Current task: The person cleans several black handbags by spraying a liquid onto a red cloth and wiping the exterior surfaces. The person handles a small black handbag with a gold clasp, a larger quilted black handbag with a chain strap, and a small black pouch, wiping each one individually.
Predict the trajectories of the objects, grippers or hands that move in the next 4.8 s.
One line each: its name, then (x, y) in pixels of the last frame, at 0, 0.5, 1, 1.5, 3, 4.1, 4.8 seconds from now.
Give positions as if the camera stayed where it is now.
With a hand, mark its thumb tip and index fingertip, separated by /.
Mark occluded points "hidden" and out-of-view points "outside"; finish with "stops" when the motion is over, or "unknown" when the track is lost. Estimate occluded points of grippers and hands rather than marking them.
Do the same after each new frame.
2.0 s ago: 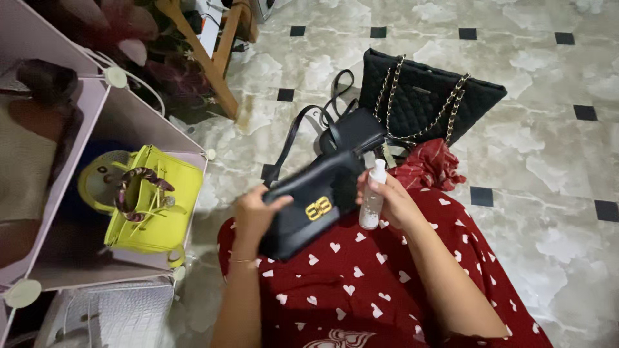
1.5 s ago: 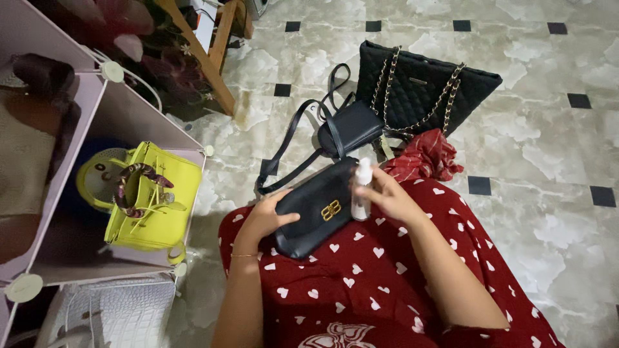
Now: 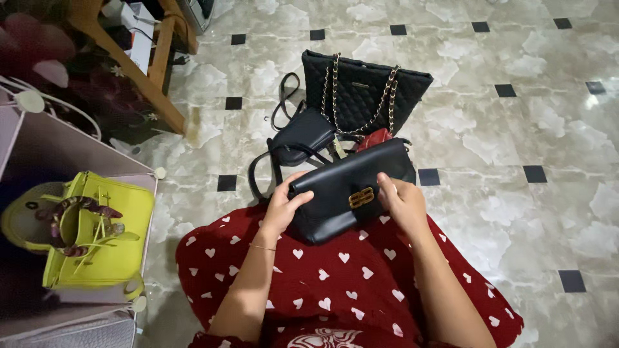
black handbag with gold clasp: (350, 189) (353, 187) (351, 188) (352, 195) (376, 187) (367, 198) (363, 202)
small clear spray bottle: hidden hidden (380, 213) hidden (447, 186) stops
red checked cloth: (374, 139) (374, 139) (374, 139) (374, 139) (363, 176) (418, 144) (392, 160)
left hand: (313, 194)/(312, 175) (313, 197)/(310, 177) (312, 195)/(308, 177) (311, 208)/(309, 185) (318, 186)/(331, 169) (325, 179)/(338, 174) (329, 183)/(337, 174)
right hand: (386, 174)/(383, 201) (362, 198)/(364, 213) (368, 209)/(372, 222) (412, 187)/(415, 202) (338, 212)/(341, 183) (402, 158)/(394, 140) (387, 174)/(376, 160)

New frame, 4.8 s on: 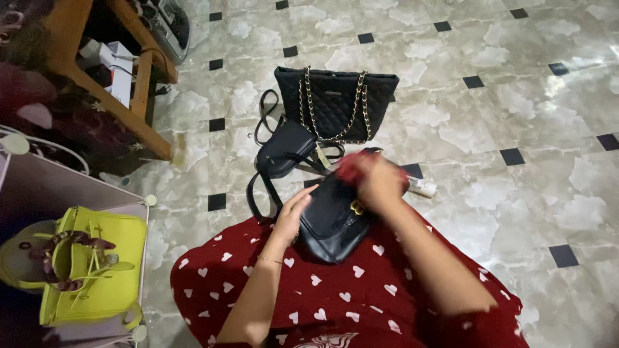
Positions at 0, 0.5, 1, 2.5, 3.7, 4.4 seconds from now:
black handbag with gold clasp: (344, 209) (347, 200) (356, 196) (346, 202) (350, 192) (342, 208)
red checked cloth: (356, 168) (390, 192) (319, 226) (379, 153) (308, 224) (365, 157)
left hand: (309, 195)/(318, 185) (318, 210)/(319, 194) (303, 195)/(315, 192) (317, 211)/(316, 196) (276, 205)/(312, 205) (302, 204)/(312, 200)
right hand: (365, 180)/(352, 167) (398, 204)/(386, 195) (326, 221)/(322, 214) (375, 164)/(374, 148) (309, 248)/(297, 218) (355, 171)/(351, 154)

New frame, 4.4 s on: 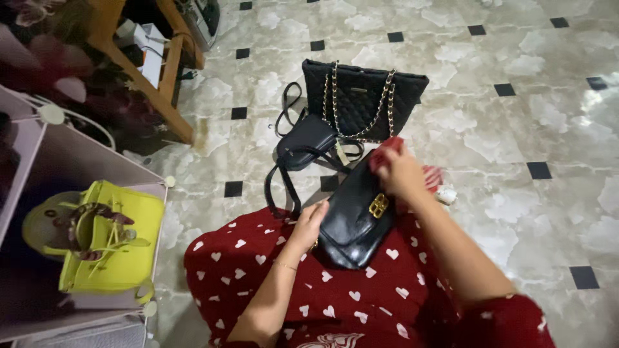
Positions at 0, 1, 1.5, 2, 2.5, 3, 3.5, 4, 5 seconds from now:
black handbag with gold clasp: (362, 208) (369, 197) (372, 196) (367, 205) (367, 214) (369, 207) (374, 210) (381, 188) (378, 213)
red checked cloth: (393, 159) (340, 230) (333, 219) (362, 243) (412, 170) (392, 217) (356, 202) (466, 127) (412, 190)
left hand: (323, 200)/(332, 197) (299, 191)/(334, 194) (295, 190)/(336, 195) (341, 192)/(329, 193) (355, 207)/(341, 194) (351, 203)/(341, 193) (325, 195)/(345, 192) (374, 219)/(383, 197) (342, 206)/(338, 200)
right hand: (378, 172)/(375, 154) (332, 255)/(318, 245) (334, 249)/(316, 235) (369, 267)/(355, 248) (402, 171)/(404, 160) (396, 235)/(392, 218) (368, 210)/(358, 188) (467, 131)/(472, 110) (416, 198)/(409, 185)

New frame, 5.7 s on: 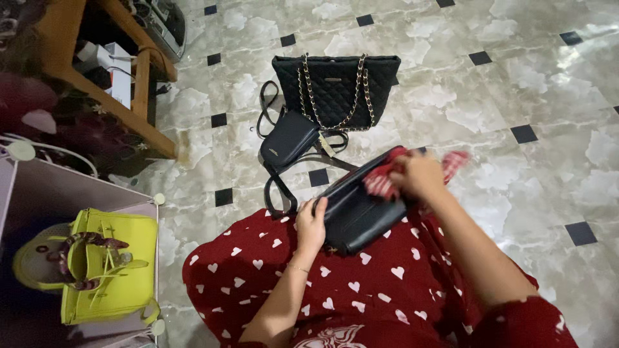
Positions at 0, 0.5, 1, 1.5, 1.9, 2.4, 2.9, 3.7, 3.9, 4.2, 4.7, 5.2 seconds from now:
black handbag with gold clasp: (366, 205) (379, 185) (378, 189) (360, 205) (373, 189) (365, 203) (361, 206) (354, 206) (373, 186) (359, 203) (367, 183) (355, 198)
red checked cloth: (392, 174) (351, 208) (356, 201) (385, 163) (334, 211) (354, 191) (390, 175) (382, 176) (336, 215) (391, 164) (353, 211) (398, 168)
left hand: (322, 198)/(320, 198) (319, 196)/(324, 199) (317, 196)/(321, 198) (346, 227)/(313, 198) (341, 228)/(305, 200) (340, 229)/(307, 200) (321, 200)/(324, 200) (309, 194)/(319, 193) (313, 191)/(324, 192) (315, 198)/(321, 197) (320, 213)/(315, 201) (345, 250)/(339, 203)
right hand: (388, 178)/(390, 164) (352, 224)/(349, 204) (353, 214)/(349, 199) (380, 170)/(381, 156) (337, 212)/(335, 201) (350, 202)/(345, 189) (383, 174)/(388, 164) (372, 184)/(372, 172) (328, 241)/(325, 225) (380, 171)/(384, 157) (357, 226)/(351, 211) (402, 161)/(406, 150)

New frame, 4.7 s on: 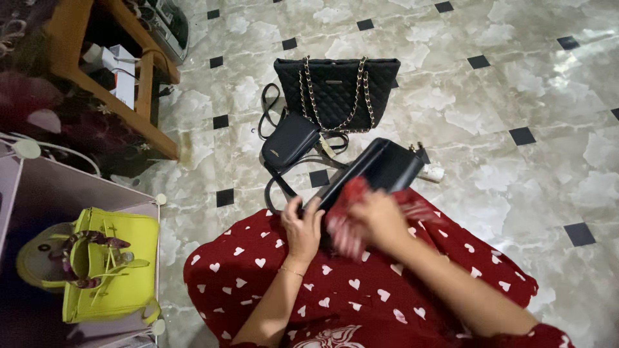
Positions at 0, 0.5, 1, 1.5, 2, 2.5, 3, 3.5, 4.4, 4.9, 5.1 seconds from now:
black handbag with gold clasp: (368, 184) (355, 198) (351, 173) (361, 185) (349, 192) (346, 187) (346, 184) (346, 187) (346, 196) (344, 184) (339, 184)
red checked cloth: (354, 211) (398, 168) (495, 136) (345, 186) (385, 156) (369, 202) (346, 201) (371, 194) (388, 152) (341, 225) (341, 211)
left hand: (321, 213)/(317, 201) (345, 249)/(339, 203) (312, 194)/(311, 180) (305, 203)/(315, 194) (314, 212)/(313, 200) (312, 215)/(312, 196) (310, 217)/(311, 199) (317, 218)/(312, 191) (312, 216)/(311, 201) (291, 203)/(310, 201) (279, 210)/(307, 203)
right hand: (358, 226)/(352, 211) (403, 162)/(407, 151) (514, 128)/(523, 110) (333, 202)/(329, 186) (378, 164)/(376, 153) (376, 217)/(365, 205) (352, 214)/(345, 200) (365, 207)/(366, 195) (377, 156)/(370, 145) (339, 251)/(330, 234) (348, 231)/(333, 215)

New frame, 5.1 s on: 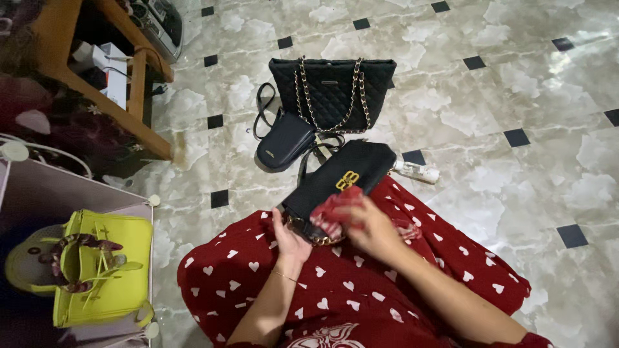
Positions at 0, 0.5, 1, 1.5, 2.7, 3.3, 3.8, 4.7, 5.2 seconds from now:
black handbag with gold clasp: (338, 184) (345, 180) (333, 199) (333, 177) (350, 185) (349, 184) (346, 184) (347, 182) (353, 181)
red checked cloth: (340, 211) (327, 202) (360, 167) (333, 192) (320, 187) (317, 210) (333, 188) (364, 214) (328, 178)
left hand: (278, 210)/(305, 202) (293, 209)/(315, 201) (295, 212)/(317, 208) (312, 217)/(319, 207) (322, 236)/(324, 219) (317, 231)/(322, 219) (316, 230)/(320, 216) (310, 214)/(317, 211) (314, 218)/(313, 205)
right hand: (347, 231)/(332, 214) (326, 234)/(318, 212) (360, 175)/(360, 163) (353, 215)/(337, 203) (322, 203)/(321, 191) (312, 236)/(313, 226) (321, 205)/(321, 192) (341, 244)/(340, 234) (327, 209)/(322, 195)

